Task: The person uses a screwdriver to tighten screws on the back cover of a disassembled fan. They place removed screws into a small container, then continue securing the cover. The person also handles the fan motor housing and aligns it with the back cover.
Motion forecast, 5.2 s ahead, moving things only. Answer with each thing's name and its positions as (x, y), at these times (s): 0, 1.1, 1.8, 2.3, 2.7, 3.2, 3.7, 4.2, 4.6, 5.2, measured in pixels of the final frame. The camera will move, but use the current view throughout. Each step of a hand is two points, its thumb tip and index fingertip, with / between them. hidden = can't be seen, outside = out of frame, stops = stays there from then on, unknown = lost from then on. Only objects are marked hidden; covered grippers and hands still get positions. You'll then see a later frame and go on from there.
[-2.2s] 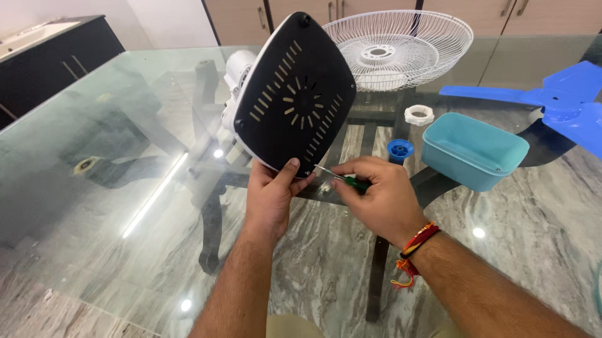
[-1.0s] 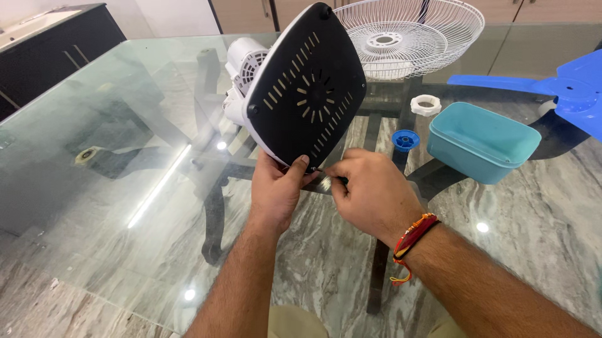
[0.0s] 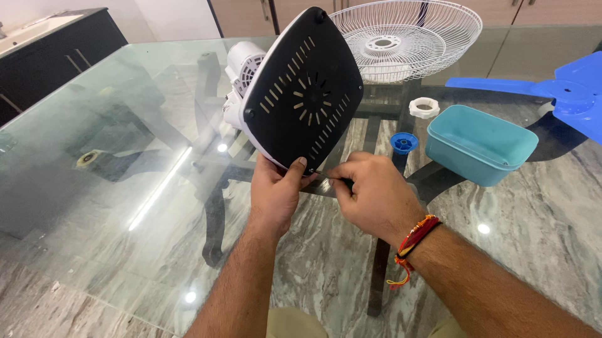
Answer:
white fan body with black base cover: (301, 92) (305, 94) (304, 94) (304, 93) (319, 101) (322, 103) (315, 102) stops
green-handled screwdriver: (340, 179) (341, 174) (341, 177) (330, 176) (349, 164) (335, 175) (338, 158) (332, 180) (334, 174) (336, 175)
left hand: (302, 159)/(289, 141) (303, 157)/(291, 141) (302, 157)/(290, 142) (303, 156)/(291, 140) (314, 161)/(304, 149) (314, 160)/(305, 151) (306, 156)/(298, 149) stops
right hand: (336, 184)/(332, 179) (336, 172)/(337, 175) (334, 179)/(333, 181) (335, 174)/(331, 189) (328, 174)/(331, 161) (326, 182)/(328, 179) (335, 162)/(334, 156) (334, 181)/(331, 177) (337, 176)/(335, 177) (337, 178)/(338, 184)

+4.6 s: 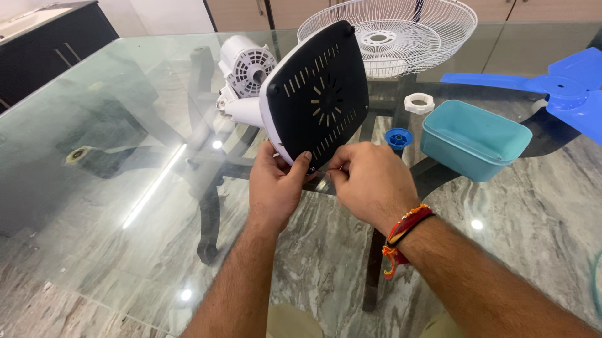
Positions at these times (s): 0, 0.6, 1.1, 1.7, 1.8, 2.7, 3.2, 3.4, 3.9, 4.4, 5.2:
white fan body with black base cover: (313, 96) (314, 96) (314, 96) (313, 96) (313, 96) (314, 97) (314, 97) (315, 97) (316, 97) (318, 99) (341, 92)
green-handled screwdriver: (333, 171) (335, 172) (336, 174) (331, 176) (330, 175) (351, 162) (387, 148) (391, 147) (392, 147) (405, 137) (532, 146)
teal plastic container: (474, 140) (474, 140) (474, 140) (474, 140) (474, 140) (474, 140) (474, 140) (474, 140) (474, 140) (474, 140) (463, 147)
left hand: (306, 153)/(296, 146) (306, 154)/(295, 148) (306, 153)/(295, 147) (306, 153)/(296, 149) (305, 152)/(295, 149) (302, 154)/(293, 146) (303, 153)/(293, 143) (303, 154)/(292, 143) (303, 153)/(292, 145) (305, 157)/(291, 153) (424, 180)/(388, 115)
right hand: (336, 174)/(334, 175) (335, 176)/(337, 182) (335, 174)/(333, 175) (334, 177)/(334, 178) (336, 179)/(334, 179) (340, 176)/(342, 169) (371, 168)/(379, 162) (372, 170)/(379, 160) (379, 171)/(375, 160) (391, 145)/(378, 146) (510, 144)/(503, 134)

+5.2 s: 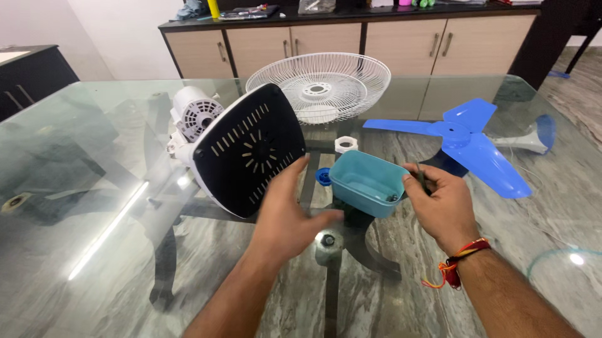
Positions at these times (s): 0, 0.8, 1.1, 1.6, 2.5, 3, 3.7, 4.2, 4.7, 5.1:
green-handled screwdriver: (422, 180) (395, 198) (392, 197) (394, 193) (399, 195) (397, 195) (393, 196) (392, 195) (422, 186) (451, 176)
teal plastic container: (369, 183) (366, 204) (364, 207) (364, 206) (366, 207) (368, 208) (361, 207) (362, 208) (367, 207) (374, 200)
left hand: (335, 214)/(302, 160) (368, 235)/(346, 167) (368, 237)/(349, 172) (370, 234)/(349, 171) (369, 239)/(348, 170) (370, 235)/(354, 173) (364, 238)/(352, 173) (366, 234)/(350, 176) (362, 243)/(337, 177) (364, 234)/(341, 181)
right hand: (406, 179)/(403, 171) (389, 212)/(386, 195) (386, 208)/(388, 198) (382, 199)/(385, 199) (390, 203)/(383, 197) (385, 201)/(392, 200) (388, 211)/(391, 204) (386, 204)/(393, 204) (395, 181)/(388, 178) (418, 160)/(409, 155)

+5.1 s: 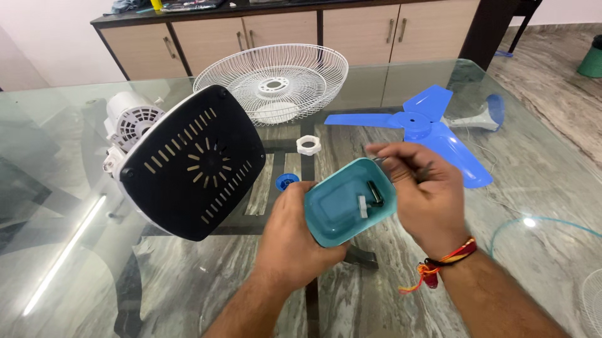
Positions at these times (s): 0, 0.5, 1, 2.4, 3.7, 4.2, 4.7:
white fan body with black base cover: (192, 161) (192, 161) (192, 161) (192, 161) (188, 170) (190, 169) (179, 166)
green-handled screwdriver: (423, 173) (429, 173) (401, 193) (339, 221) (245, 223) (242, 222) (237, 220)
teal plastic container: (350, 202) (351, 195) (344, 201) (360, 182) stops
small metal screw: (378, 160) (389, 160) hidden hidden (218, 232) (209, 230) (199, 227)
left hand: (344, 240)/(314, 187) (355, 241)/(312, 180) (335, 232)/(318, 180) (263, 203)/(258, 194) (202, 211)/(210, 219) (205, 212)/(212, 218) (183, 202)/(194, 208)
right hand: (390, 159)/(381, 155) (399, 160)/(391, 158) (376, 185)/(368, 180) (324, 222)/(322, 219) (227, 233)/(225, 231) (224, 234)/(223, 230) (233, 233)/(228, 213)

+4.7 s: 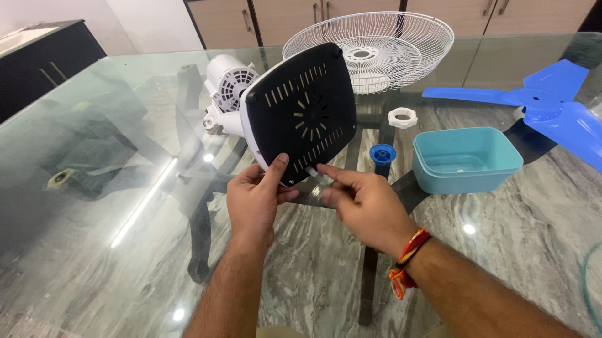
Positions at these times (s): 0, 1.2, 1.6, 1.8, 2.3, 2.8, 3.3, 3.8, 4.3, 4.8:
green-handled screwdriver: (329, 182) (330, 193) (324, 192) (327, 191) (327, 194) (333, 192) (326, 189) stops
left hand: (283, 156)/(287, 165) (284, 159)/(289, 169) (285, 159)/(289, 170) (284, 160)/(289, 170) (286, 160)/(290, 171) (286, 160)/(290, 172) (287, 162)/(289, 171) stops
right hand: (326, 194)/(319, 174) (320, 198)/(319, 190) (316, 195)/(315, 187) (312, 191)/(313, 184) (318, 199)/(321, 196) (319, 189)/(326, 189) (314, 190)/(325, 194) (320, 184)/(326, 200) (324, 197)/(321, 187) (325, 201)/(315, 191)

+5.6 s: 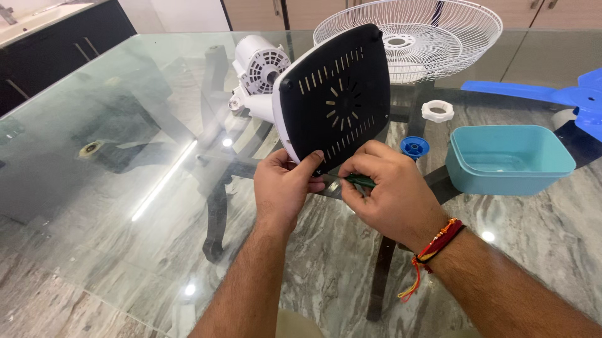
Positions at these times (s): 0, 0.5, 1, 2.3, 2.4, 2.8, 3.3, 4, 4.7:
green-handled screwdriver: (354, 179) (358, 180) (364, 182) (356, 183) (348, 180) (340, 178) (356, 178) (353, 178) (348, 184)
right hand: (343, 184)/(344, 176) (340, 179)/(340, 174) (341, 179)/(347, 184) (344, 183)/(347, 184) (345, 178)/(346, 184) (347, 175)/(347, 187) (346, 182)/(340, 175) (342, 187)/(347, 177) (339, 187)/(351, 190)

